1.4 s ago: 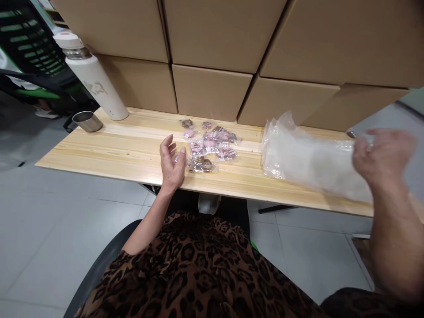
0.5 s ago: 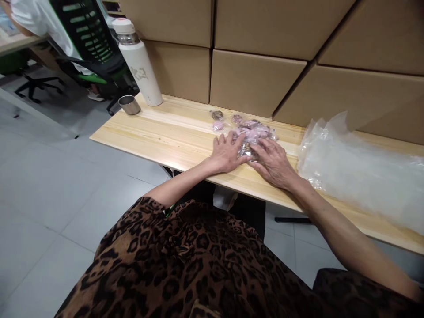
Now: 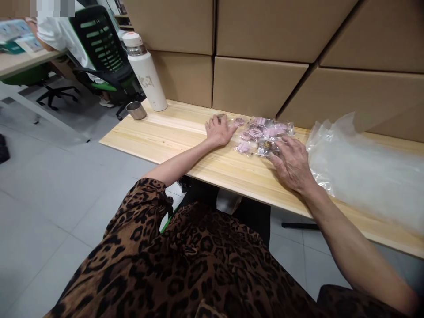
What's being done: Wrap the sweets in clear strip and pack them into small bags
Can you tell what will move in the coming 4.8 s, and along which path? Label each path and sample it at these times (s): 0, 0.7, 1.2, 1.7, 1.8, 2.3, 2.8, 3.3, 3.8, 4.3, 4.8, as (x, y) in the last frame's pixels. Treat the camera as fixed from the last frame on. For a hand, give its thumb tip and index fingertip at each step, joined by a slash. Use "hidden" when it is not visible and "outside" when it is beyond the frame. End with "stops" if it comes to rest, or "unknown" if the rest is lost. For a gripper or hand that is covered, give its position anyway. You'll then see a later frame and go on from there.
clear plastic strip: hidden hidden hidden hidden hidden (360, 164) (347, 160) (344, 164) (336, 123) (254, 140) hidden
pile of wrapped sweets: (264, 137) (283, 145) (288, 146) (290, 145) (293, 145) (281, 140) stops
left hand: (237, 123)/(225, 114) (272, 122)/(258, 112) (282, 125)/(274, 116) (286, 129)/(286, 120) (291, 133)/(293, 122) (303, 142)/(306, 140) (296, 142)/(294, 152) (318, 171)/(297, 145) (327, 151)/(310, 127) (215, 147)/(216, 131) unknown
right hand: (271, 156)/(271, 142) (295, 151)/(294, 131) (332, 174)/(358, 155) (354, 176)/(341, 175) (332, 177)/(337, 172) (386, 179)/(369, 177) (332, 179)/(324, 173) (339, 175)/(338, 166) (299, 187)/(291, 180) (254, 183)/(241, 177) (323, 187)/(314, 180)

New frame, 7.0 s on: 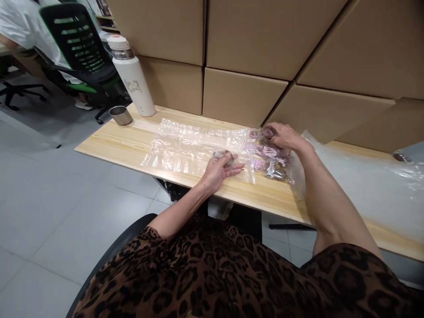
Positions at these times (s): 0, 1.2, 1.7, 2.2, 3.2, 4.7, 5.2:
clear plastic strip: (201, 148) (201, 148) (201, 148) (209, 148) (237, 148) (246, 173) (245, 169)
brown wrapped sweet: (224, 158) (229, 159) (229, 161) (225, 158) (238, 167) (251, 168) (240, 179)
left hand: (232, 152)/(232, 155) (229, 153)/(231, 152) (233, 157)/(233, 155) (223, 151)/(224, 152) (242, 163)/(243, 160) (251, 201)/(246, 178) (236, 183)/(242, 171)
right hand: (271, 138)/(264, 128) (231, 155)/(238, 157) unknown

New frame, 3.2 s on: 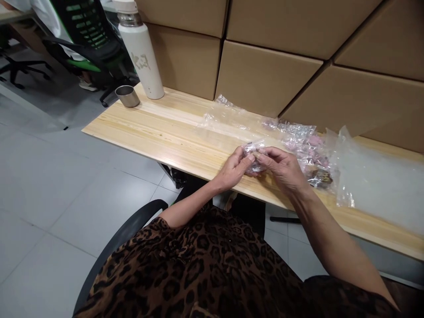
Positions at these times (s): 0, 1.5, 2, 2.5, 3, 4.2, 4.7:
clear plastic strip: (255, 137) (263, 165) (263, 161) (264, 161) (263, 161) (259, 160) (268, 164)
brown wrapped sweet: (254, 158) (270, 160) (257, 171) (252, 170) (249, 171) (247, 141) (242, 144)
left hand: (259, 154)/(259, 151) (266, 195)/(261, 170) (253, 175)/(257, 162) (248, 173)/(250, 162) (247, 175)/(246, 161) (210, 147)/(200, 146) (233, 124)/(227, 137)
right hand: (255, 156)/(255, 156) (270, 160)/(269, 160) (255, 175)/(254, 168) (251, 173)/(262, 171) (250, 175)/(259, 182) (240, 135)/(255, 143) (234, 135)/(248, 144)

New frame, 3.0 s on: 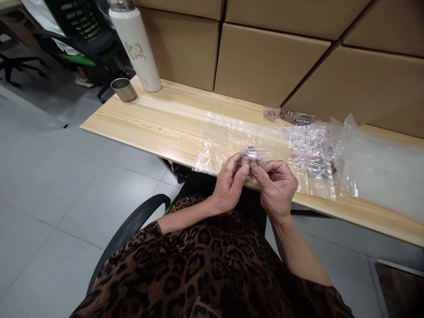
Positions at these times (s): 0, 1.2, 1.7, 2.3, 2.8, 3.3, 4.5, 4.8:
clear plastic strip: (265, 152) (260, 152) (270, 155) (270, 151) (265, 155) (269, 148) (263, 150) (255, 151)
brown wrapped sweet: (250, 163) (247, 132) (242, 136) (254, 132) (250, 131) (259, 131) (255, 129) (254, 131)
left hand: (248, 166)/(247, 153) (210, 139)/(200, 139) (233, 114)/(227, 128) (256, 125)/(247, 127) (255, 132)/(248, 128) (253, 130)/(246, 126) (263, 130)/(253, 123) (249, 113)/(256, 123)
right hand: (251, 167)/(260, 173) (241, 127)/(256, 134) (235, 127)/(249, 135) unknown

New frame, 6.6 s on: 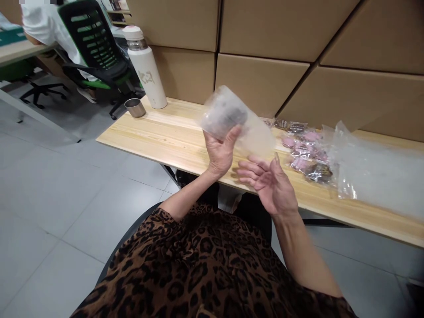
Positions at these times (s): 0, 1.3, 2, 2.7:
clear plastic strip: (235, 122) (249, 138) (238, 128) (243, 132)
brown wrapped sweet: (232, 117) (250, 141) (242, 130) (246, 135)
left hand: (241, 125)/(219, 109) (254, 139)/(251, 141) (242, 126)/(239, 125) (250, 132)/(246, 133)
right hand: (277, 154)/(251, 162) (268, 127)/(248, 127) (241, 151)/(244, 157) (246, 143)/(245, 147)

